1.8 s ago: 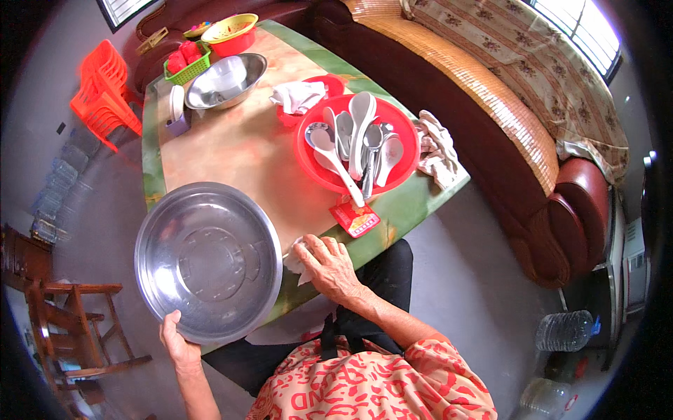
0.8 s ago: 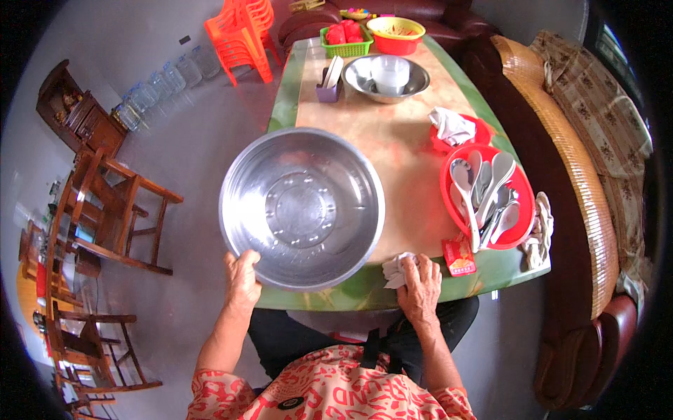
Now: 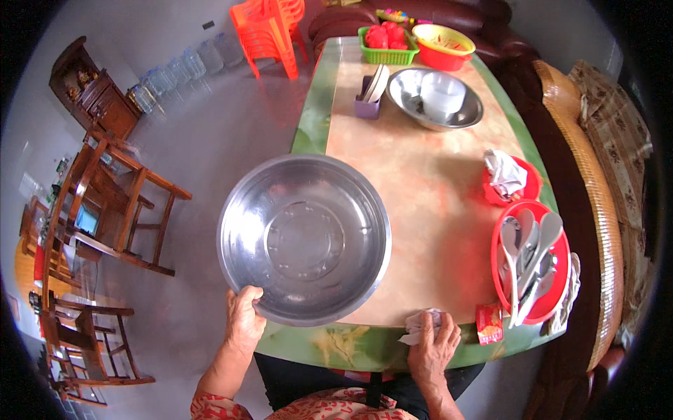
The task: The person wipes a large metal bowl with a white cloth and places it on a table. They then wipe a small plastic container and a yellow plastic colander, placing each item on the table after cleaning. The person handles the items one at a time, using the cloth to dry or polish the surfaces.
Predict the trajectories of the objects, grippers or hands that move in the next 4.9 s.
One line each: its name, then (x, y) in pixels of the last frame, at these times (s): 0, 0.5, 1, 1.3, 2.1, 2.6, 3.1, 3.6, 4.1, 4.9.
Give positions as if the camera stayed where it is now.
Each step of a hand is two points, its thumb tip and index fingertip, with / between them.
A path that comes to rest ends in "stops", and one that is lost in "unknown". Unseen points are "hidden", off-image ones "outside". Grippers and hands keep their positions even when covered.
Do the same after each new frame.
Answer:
large metal bowl: (304, 239) (266, 217) (195, 202) (128, 205) (61, 263) (39, 281) (33, 245) (30, 235) (17, 230) (17, 245)
white wiping cloth: (420, 325) (383, 243) (349, 255) (187, 194) (76, 275) (48, 285) (42, 245) (39, 232) (26, 225) (25, 238)
left hand: (258, 291)/(253, 281) (230, 270)/(226, 260) (165, 272)/(171, 258) (118, 274)/(126, 270) (67, 309)/(76, 319) (52, 319)/(54, 320) (38, 265)/(39, 265) (30, 262)/(35, 261) (35, 280)/(38, 281) (43, 269)/(46, 270)
right hand: (422, 336)/(426, 314) (386, 259)/(383, 229) (345, 267)/(338, 257) (190, 217)/(177, 195) (69, 255)/(78, 258) (41, 268)/(50, 274) (38, 236)/(42, 237) (36, 227)/(37, 226) (21, 222)/(21, 217) (21, 234)/(19, 230)

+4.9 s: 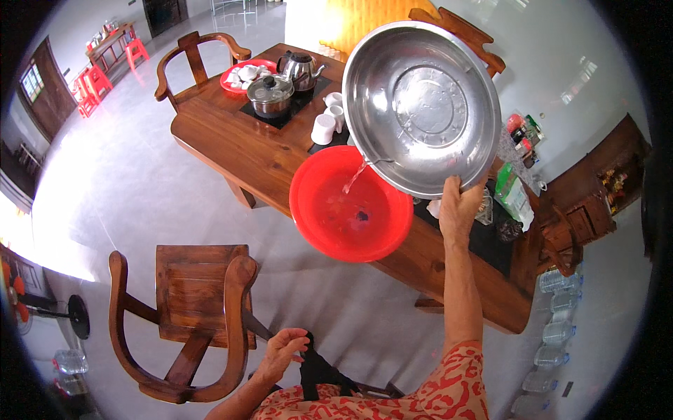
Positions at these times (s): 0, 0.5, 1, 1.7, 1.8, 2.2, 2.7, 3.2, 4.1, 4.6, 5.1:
large metal bowl: (422, 109) (419, 114) (395, 128) (334, 191) (314, 198) (118, 350) (113, 416) hidden hidden hidden hidden
white wiping cloth: (434, 208) (438, 209) (420, 209) (376, 275) (366, 284) (194, 387) (94, 408) outside hidden hidden hidden
left hand: (303, 339)/(305, 333) (306, 334)/(307, 330) (295, 335)/(296, 330) (232, 360)/(218, 326) (223, 364)/(207, 328) (155, 405)/(141, 389) outside outside unknown
right hand: (456, 178)/(473, 152) (457, 182)/(472, 163) (440, 182)/(453, 163) (371, 248)/(372, 248) (356, 258)/(356, 255) (170, 367)/(165, 360) (104, 413)/(90, 407) outside unknown

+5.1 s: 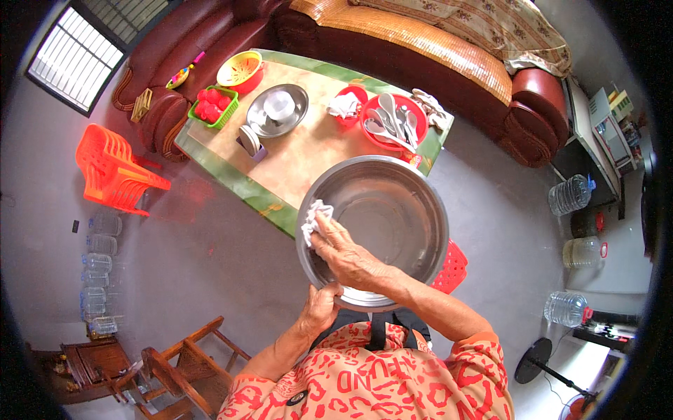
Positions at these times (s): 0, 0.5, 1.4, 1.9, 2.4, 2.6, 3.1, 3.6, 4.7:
large metal bowl: (372, 232) (346, 207) (350, 160) (345, 151) (345, 150) (338, 150) (318, 152) (316, 154) (314, 170)
white wiping cloth: (316, 220) (342, 192) (326, 154) (348, 179) (340, 138) (318, 134) (339, 177) (350, 154) (341, 178)
left hand: (341, 289)/(339, 264) (325, 263)/(321, 248) (340, 214)/(334, 206) (331, 195)/(329, 186) (326, 195)/(323, 186) (316, 188)/(315, 181) (295, 187)/(295, 183) (293, 187)/(290, 183) (296, 205)/(292, 199)
right hand: (333, 256)/(316, 232) (349, 210)/(350, 191) (339, 180)/(327, 159) (357, 203)/(343, 186) (346, 153)/(334, 129) (330, 164)/(316, 140) (352, 196)/(335, 189) (357, 172)/(351, 163) (353, 192)/(349, 174)

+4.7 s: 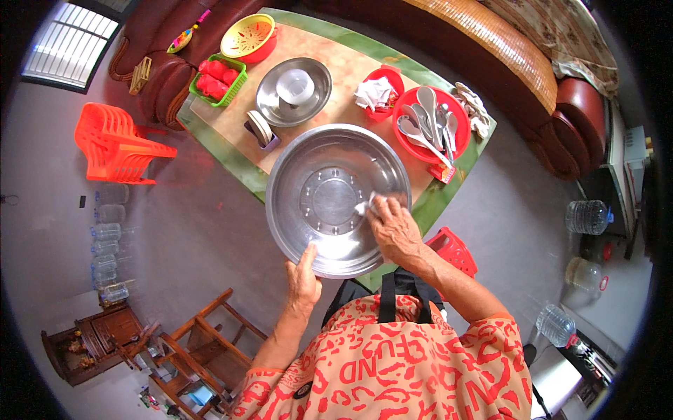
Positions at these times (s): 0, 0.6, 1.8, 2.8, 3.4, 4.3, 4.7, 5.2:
large metal bowl: (338, 201) (352, 208) (327, 203) (343, 223) (329, 219) (318, 244) (322, 231) (331, 228)
white wiping cloth: (367, 207) (300, 192) (275, 224) (331, 148) (340, 145) (278, 201) (341, 158) (309, 160)
left hand: (315, 245)/(310, 233) (329, 263)/(326, 250) (304, 251)/(303, 240) (306, 269)/(306, 263) (298, 272)/(296, 260) (274, 239)/(282, 207) (271, 247)/(279, 229) (282, 250)/(281, 223)
right hand: (379, 225)/(376, 202) (316, 220)/(298, 191) (297, 242)/(279, 226) (337, 165)/(330, 139) (341, 162)/(340, 137) (291, 217)/(271, 202) (347, 177)/(342, 145) (304, 190)/(298, 171)

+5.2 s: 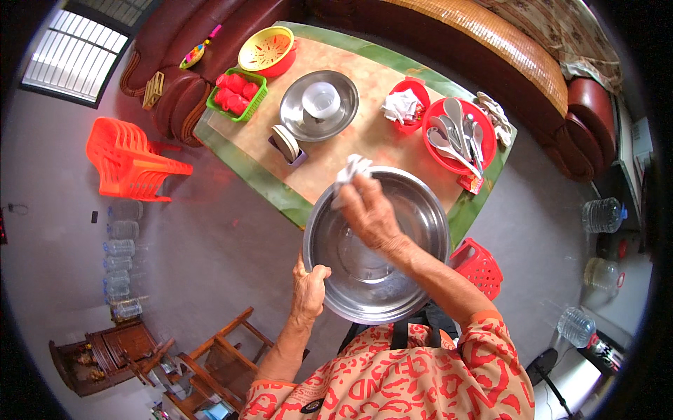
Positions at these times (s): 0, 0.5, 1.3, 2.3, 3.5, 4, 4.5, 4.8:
large metal bowl: (375, 245) (356, 226) (353, 221) (354, 229) (363, 243) (346, 231) (361, 223) (379, 221)
white wiping cloth: (352, 174) (380, 184) (309, 252) (398, 229) (319, 256) (374, 256) (397, 265) (446, 263)
left hand: (325, 270)/(321, 242) (311, 260)/(305, 236) (297, 246)/(302, 237) (305, 244)/(305, 232) (310, 258)/(316, 251) (298, 245)/(297, 236) (317, 233)/(315, 225) (344, 247)/(351, 245)
right hand: (347, 206)/(342, 186) (383, 208)/(384, 195) (326, 278)/(313, 268) (399, 248)/(403, 238) (334, 280)/(320, 266) (381, 275)/(377, 266) (398, 271)/(404, 262) (443, 260)/(443, 256)

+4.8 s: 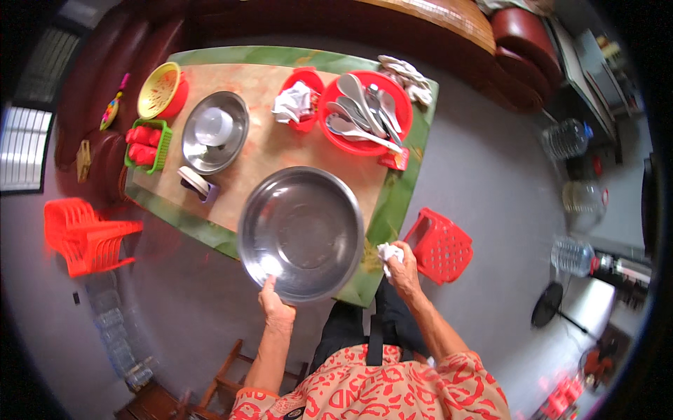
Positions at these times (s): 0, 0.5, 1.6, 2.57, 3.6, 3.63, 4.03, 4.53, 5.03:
large metal bowl: (301, 233) (390, 237) (310, 229) (289, 198) (283, 188) (282, 188) (280, 190) (267, 198) (265, 203)
white wiping cloth: (389, 255) hidden hidden hidden (239, 219) (239, 219) (239, 213) (240, 217) (244, 223)
red plastic stool: (439, 246) (439, 246) (420, 299) (249, 291) hidden hidden hidden hidden hidden
left hand: (271, 272)/(280, 266) (349, 273)/(354, 268) (274, 251)/(279, 247) (249, 212)/(254, 212) (245, 206)/(246, 188) (245, 206)/(247, 188) (248, 209)/(252, 187) (248, 219)/(248, 186) (247, 218)/(253, 187)
right hand: (384, 253)/(384, 248) (408, 271)/(407, 265) (384, 263)/(396, 256) (320, 271)/(326, 273) (313, 288)/(316, 288) (313, 289)/(316, 289) (322, 313)/(325, 312) (342, 312)/(361, 313) (358, 293)/(372, 302)

